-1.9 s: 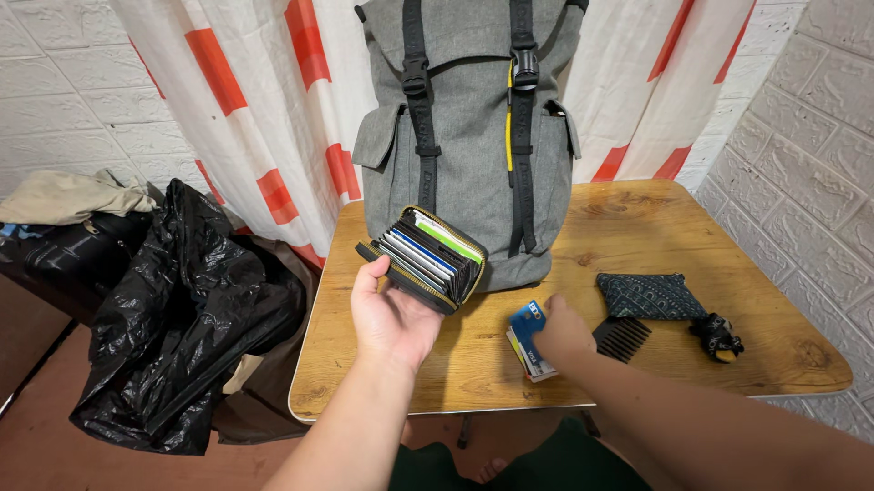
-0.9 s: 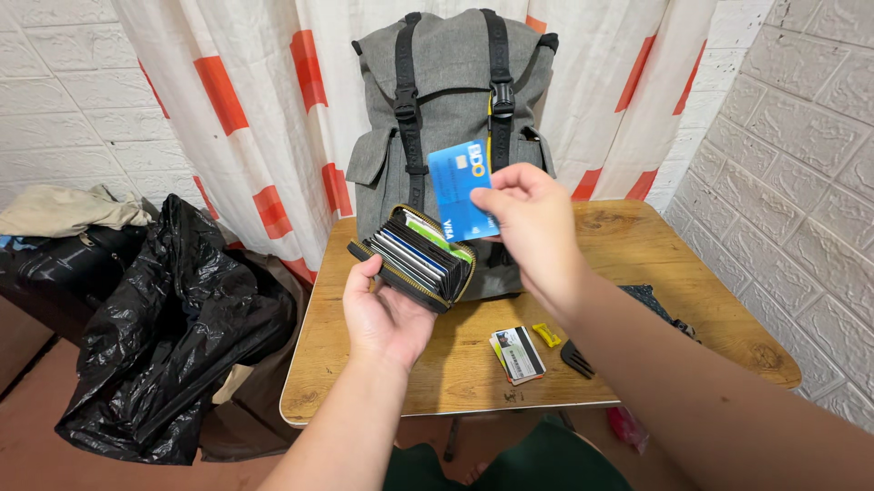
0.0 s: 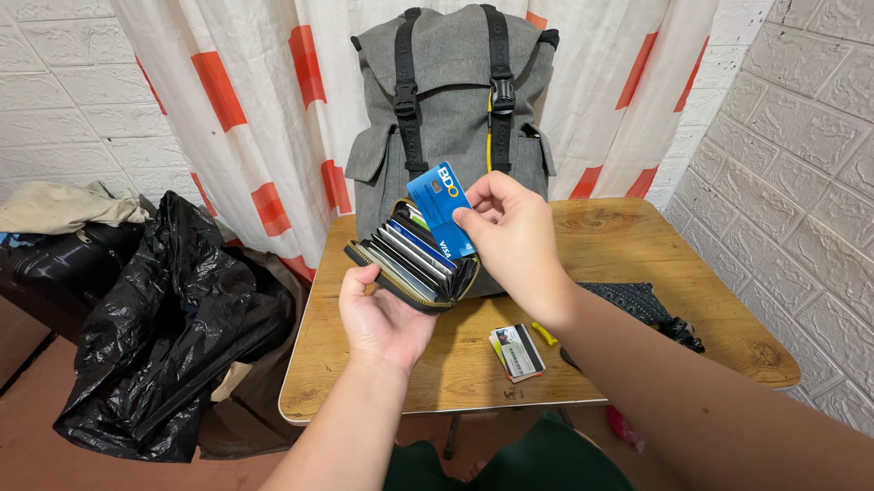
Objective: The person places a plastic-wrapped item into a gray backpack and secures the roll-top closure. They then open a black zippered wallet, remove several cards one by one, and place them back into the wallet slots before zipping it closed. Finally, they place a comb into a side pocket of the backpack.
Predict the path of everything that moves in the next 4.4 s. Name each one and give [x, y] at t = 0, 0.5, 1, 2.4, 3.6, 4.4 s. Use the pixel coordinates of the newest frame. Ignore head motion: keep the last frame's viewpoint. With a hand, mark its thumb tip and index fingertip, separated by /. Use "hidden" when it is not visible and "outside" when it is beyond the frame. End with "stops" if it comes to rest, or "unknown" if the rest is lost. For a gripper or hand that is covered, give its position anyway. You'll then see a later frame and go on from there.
black zippered wallet: [414, 259] [416, 262] [409, 257] [410, 276] [380, 286] [388, 281]
blue BDO Visa card: [444, 211] [436, 231] [415, 238] hidden hidden hidden
white ID card with black stripe: [518, 351] [518, 351] [518, 351] [514, 348] [491, 316] [416, 222]
left hand: [374, 262]/[410, 236] [381, 263]/[415, 237] [374, 259]/[406, 239] [370, 273]/[402, 261] [340, 284]/[369, 270] [348, 280]/[389, 261]
right hand: [457, 212]/[463, 207] [448, 237]/[446, 224] [439, 247]/[442, 245] [511, 359]/[537, 329] [512, 321]/[511, 319] [441, 241]/[446, 239]

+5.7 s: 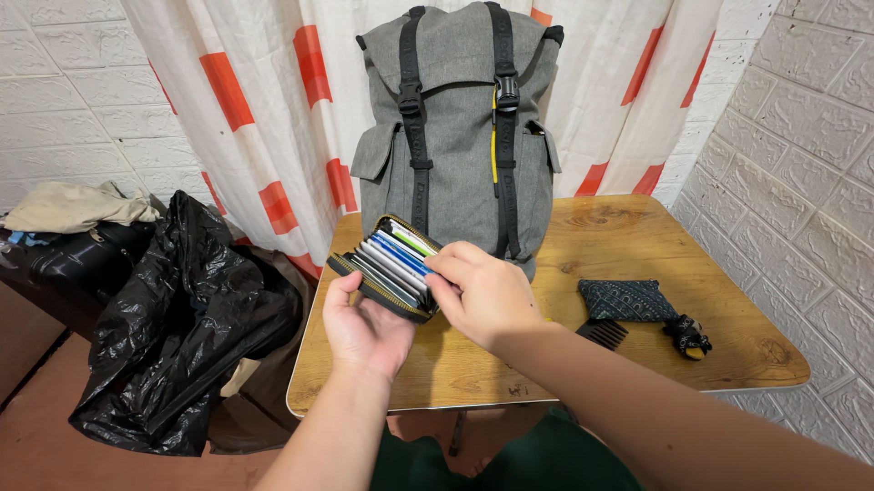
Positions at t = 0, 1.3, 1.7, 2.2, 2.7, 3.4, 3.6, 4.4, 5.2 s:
black zippered wallet: [391, 269] [401, 286] [403, 287] [400, 287] [400, 283] [400, 284] [397, 284] stops
dark navy card with barcode: hidden [517, 328] [509, 328] [512, 310] [496, 278] [435, 216] [426, 222] [424, 240] [426, 249]
left hand: [355, 270]/[388, 255] [365, 287]/[394, 274] [367, 286]/[395, 274] [365, 287]/[393, 274] [362, 286]/[391, 268] [361, 291]/[394, 263] [358, 293]/[394, 264] [356, 296]/[391, 266] [355, 293]/[386, 265]
right hand: [431, 278]/[425, 263] [506, 358]/[535, 327] [505, 361]/[531, 326] [527, 320]/[526, 325] [514, 288]/[514, 297] [451, 242]/[455, 241] [445, 248]/[452, 249] [446, 262]/[455, 256] [448, 272]/[431, 233]

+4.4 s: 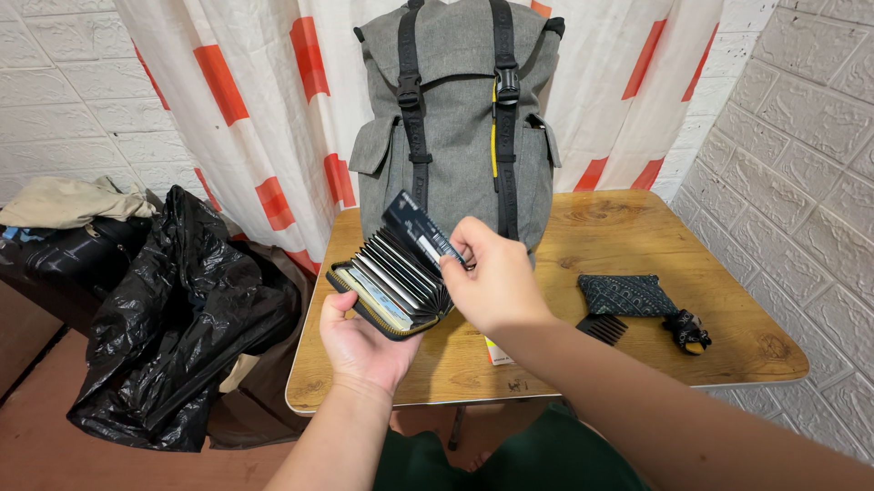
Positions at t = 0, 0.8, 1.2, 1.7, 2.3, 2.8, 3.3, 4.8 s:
black zippered wallet: [393, 281] [392, 281] [391, 277] [392, 276] [390, 284] [382, 288] [368, 291] [383, 283]
white card with neon yellow pattern: [497, 353] [497, 353] [497, 353] [497, 353] [497, 353] [500, 325] [495, 330] [415, 232]
left hand: [354, 290]/[389, 261] [353, 288]/[385, 259] [354, 287]/[387, 258] [352, 287]/[384, 260] [350, 293]/[379, 268] [342, 295]/[370, 271] [327, 301]/[352, 275] [336, 296]/[367, 262]
right hand: [446, 256]/[455, 250] [448, 267]/[431, 226] [442, 269]/[429, 241] [421, 290]/[424, 273] [512, 283]/[521, 283] [496, 359]/[521, 327] [502, 354]/[514, 333] [436, 237]/[438, 233]

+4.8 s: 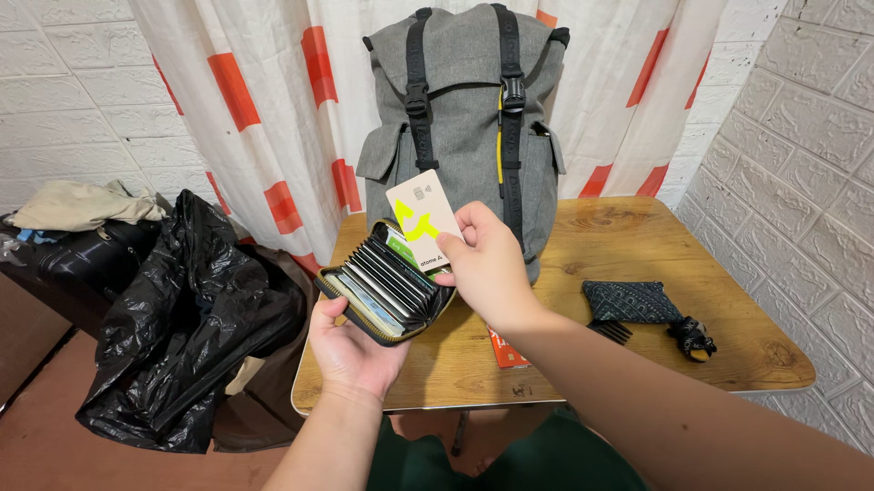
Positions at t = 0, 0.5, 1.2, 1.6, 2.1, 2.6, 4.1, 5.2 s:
orange MariBank card: [507, 351] [507, 351] [507, 351] [507, 351] [507, 351] [507, 317] [463, 230] [417, 244]
right hand: [440, 238]/[443, 233] [434, 251]/[440, 248] [424, 273]/[418, 263] [412, 286]/[411, 275] [510, 309]/[529, 306] [496, 356]/[529, 326] [479, 247]/[479, 244] [441, 261]/[451, 259]

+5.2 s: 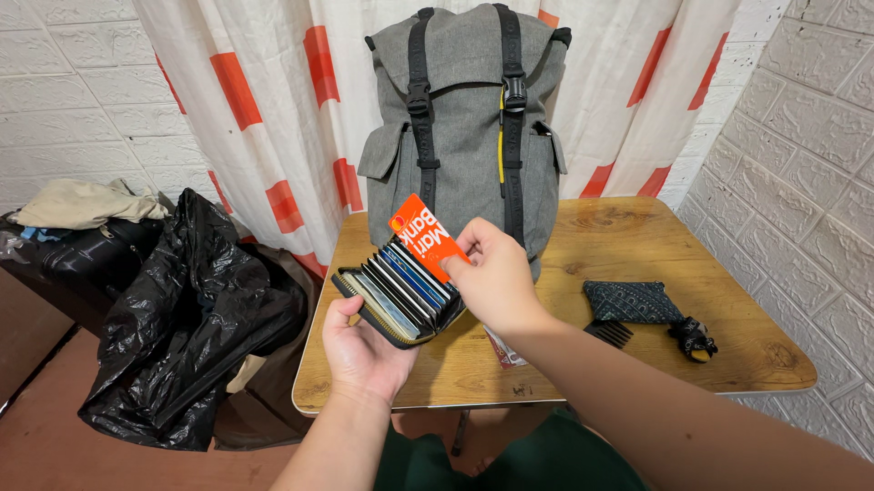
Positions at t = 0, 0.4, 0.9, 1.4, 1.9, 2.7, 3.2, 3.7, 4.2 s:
orange MariBank card: [429, 239] [425, 247] [428, 249] [431, 249] [414, 249] [411, 262] stops
white QR code slip with dark red card: [505, 351] [505, 351] [505, 351] [505, 351] [505, 351] [505, 351] [505, 351] [498, 327] [504, 316]
right hand: [446, 259]/[456, 257] [447, 271]/[431, 231] [452, 268]/[435, 234] [455, 270]/[440, 238] [436, 272]/[422, 248] [424, 299]/[420, 263] [507, 322]/[532, 307] [495, 360]/[518, 327] [506, 334]/[514, 321]

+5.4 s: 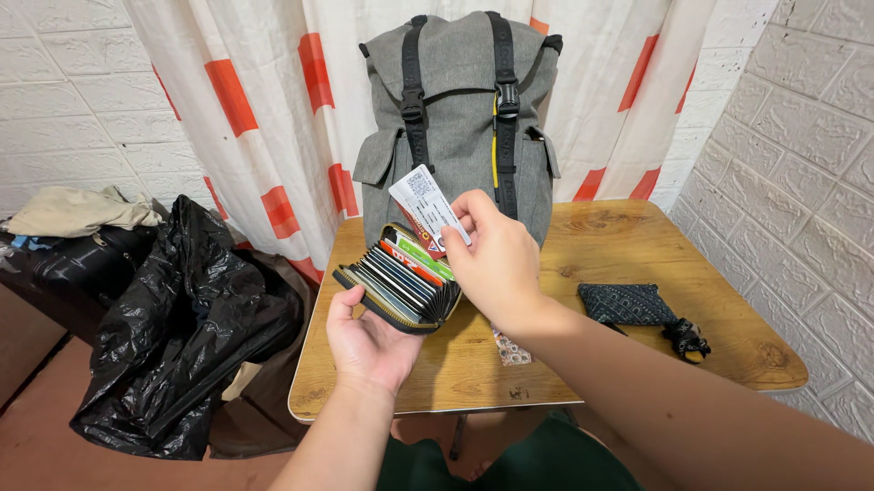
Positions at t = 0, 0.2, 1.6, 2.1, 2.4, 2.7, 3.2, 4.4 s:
black zippered wallet: [400, 280] [397, 282] [387, 278] [376, 282] [374, 286] [375, 284] [376, 287] [385, 290]
white QR code slip with dark red card: [429, 211] [423, 228] [405, 250] [390, 261] [390, 261] [390, 261] [390, 261] hidden
small pink photo prints: [511, 348] [511, 348] [511, 348] [511, 348] [511, 348] [497, 321] [492, 321] [366, 251]
left hand: [359, 284]/[397, 260] [359, 283]/[399, 258] [344, 286]/[382, 260] [332, 292]/[361, 266] [330, 295]/[359, 269] [334, 294]/[361, 269] [335, 295]/[361, 270] [353, 283]/[388, 260]
right hand: [445, 228]/[453, 220] [442, 241]/[448, 222] [430, 270]/[427, 268] [504, 297]/[516, 294] [500, 339]/[535, 325] [501, 360]/[526, 328] [504, 364]/[535, 329] [404, 249]/[413, 246]

